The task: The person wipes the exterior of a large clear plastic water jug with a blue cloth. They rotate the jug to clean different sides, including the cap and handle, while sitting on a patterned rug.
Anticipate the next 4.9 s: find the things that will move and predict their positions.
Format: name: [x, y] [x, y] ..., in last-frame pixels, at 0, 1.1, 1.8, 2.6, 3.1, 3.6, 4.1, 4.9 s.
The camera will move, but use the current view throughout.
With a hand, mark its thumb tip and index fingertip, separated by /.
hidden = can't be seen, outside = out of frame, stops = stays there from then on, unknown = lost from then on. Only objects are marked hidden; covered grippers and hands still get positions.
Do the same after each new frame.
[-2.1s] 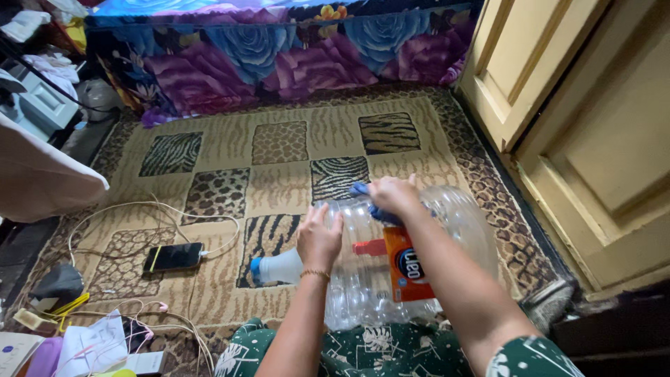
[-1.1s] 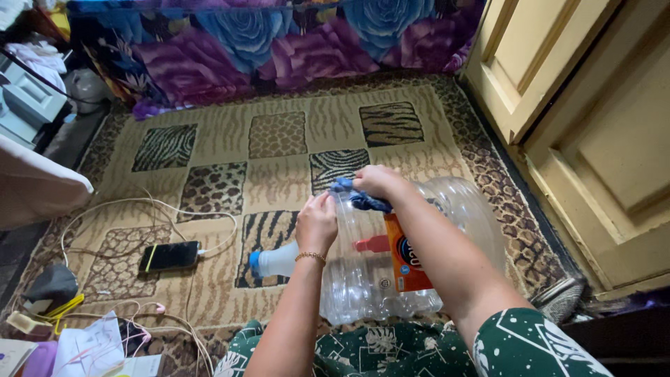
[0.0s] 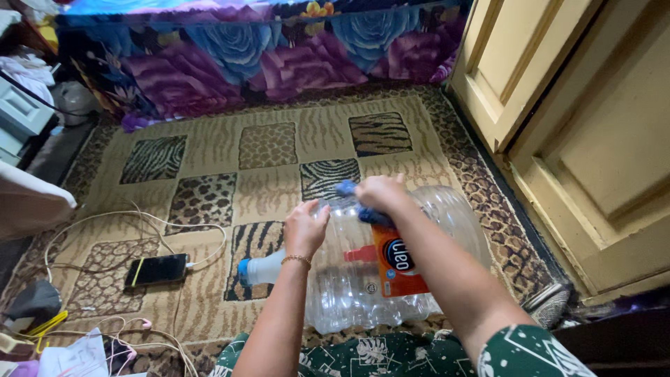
large clear plastic water jug: [385, 259] [385, 274] [388, 279] [387, 276] [388, 269] [397, 281] [400, 273] [404, 278]
blue cloth: [364, 204] [392, 207] [442, 272] [451, 218] [395, 264] [391, 217] [374, 281] [337, 226]
left hand: [327, 207]/[316, 201] [331, 227]/[317, 215] [341, 237]/[320, 218] [335, 230]/[320, 213] [335, 228]/[319, 211] [342, 248]/[326, 230] [331, 229]/[322, 217] [333, 259]/[317, 241]
right hand: [358, 188]/[361, 190] [382, 190]/[395, 194] [451, 316]/[452, 280] [477, 235]/[458, 221] [407, 292]/[396, 271] [372, 203]/[371, 200] [368, 323]/[367, 294] [336, 242]/[334, 224]

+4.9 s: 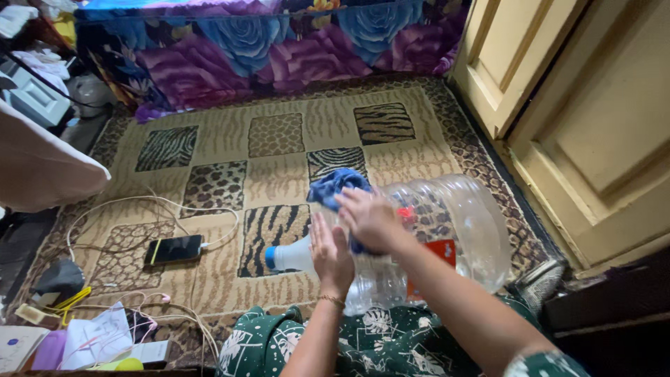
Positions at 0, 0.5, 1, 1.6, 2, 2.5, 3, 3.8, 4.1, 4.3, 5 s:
blue cloth: [341, 199] [346, 199] [357, 198] [394, 210] [378, 199] [434, 247] [399, 190] [385, 252] [368, 196] [366, 204] [404, 223]
left hand: [338, 228]/[323, 213] [347, 245]/[325, 221] [357, 243]/[340, 219] [357, 228]/[341, 209] [360, 230]/[340, 209] [354, 208]/[339, 193] [348, 219]/[334, 200] [343, 222]/[313, 208] [346, 229]/[317, 210] [350, 249]/[321, 226] [356, 224]/[344, 207]
right hand: [341, 213]/[338, 198] [345, 212]/[344, 199] [359, 197]/[362, 196] [393, 240]/[395, 213] [368, 182]/[375, 185] [425, 283]/[429, 251] [392, 175]/[399, 179] [384, 295]/[378, 267] [361, 219]/[364, 203] [355, 193]/[358, 193] [417, 262]/[409, 235]

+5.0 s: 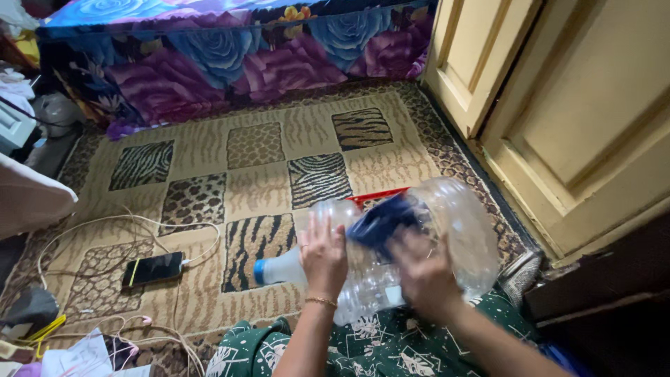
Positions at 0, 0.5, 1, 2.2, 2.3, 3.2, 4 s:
large clear plastic water jug: [392, 251] [386, 244] [380, 236] [377, 231] [375, 230] [381, 236] [377, 220]
blue cloth: [385, 225] [379, 212] [392, 222] [422, 190] [435, 217] [429, 182] [428, 155]
left hand: [340, 229]/[327, 213] [341, 227]/[322, 208] [331, 212]/[318, 197] [391, 196]/[379, 188] [390, 194]/[380, 185] [397, 220]/[381, 200] [389, 184]/[377, 177]
right hand: [401, 262]/[391, 236] [361, 200]/[370, 205] [397, 261]/[393, 236] [419, 216]/[420, 200] [430, 251]/[434, 231] [425, 170]/[423, 172] [430, 165]/[426, 160]

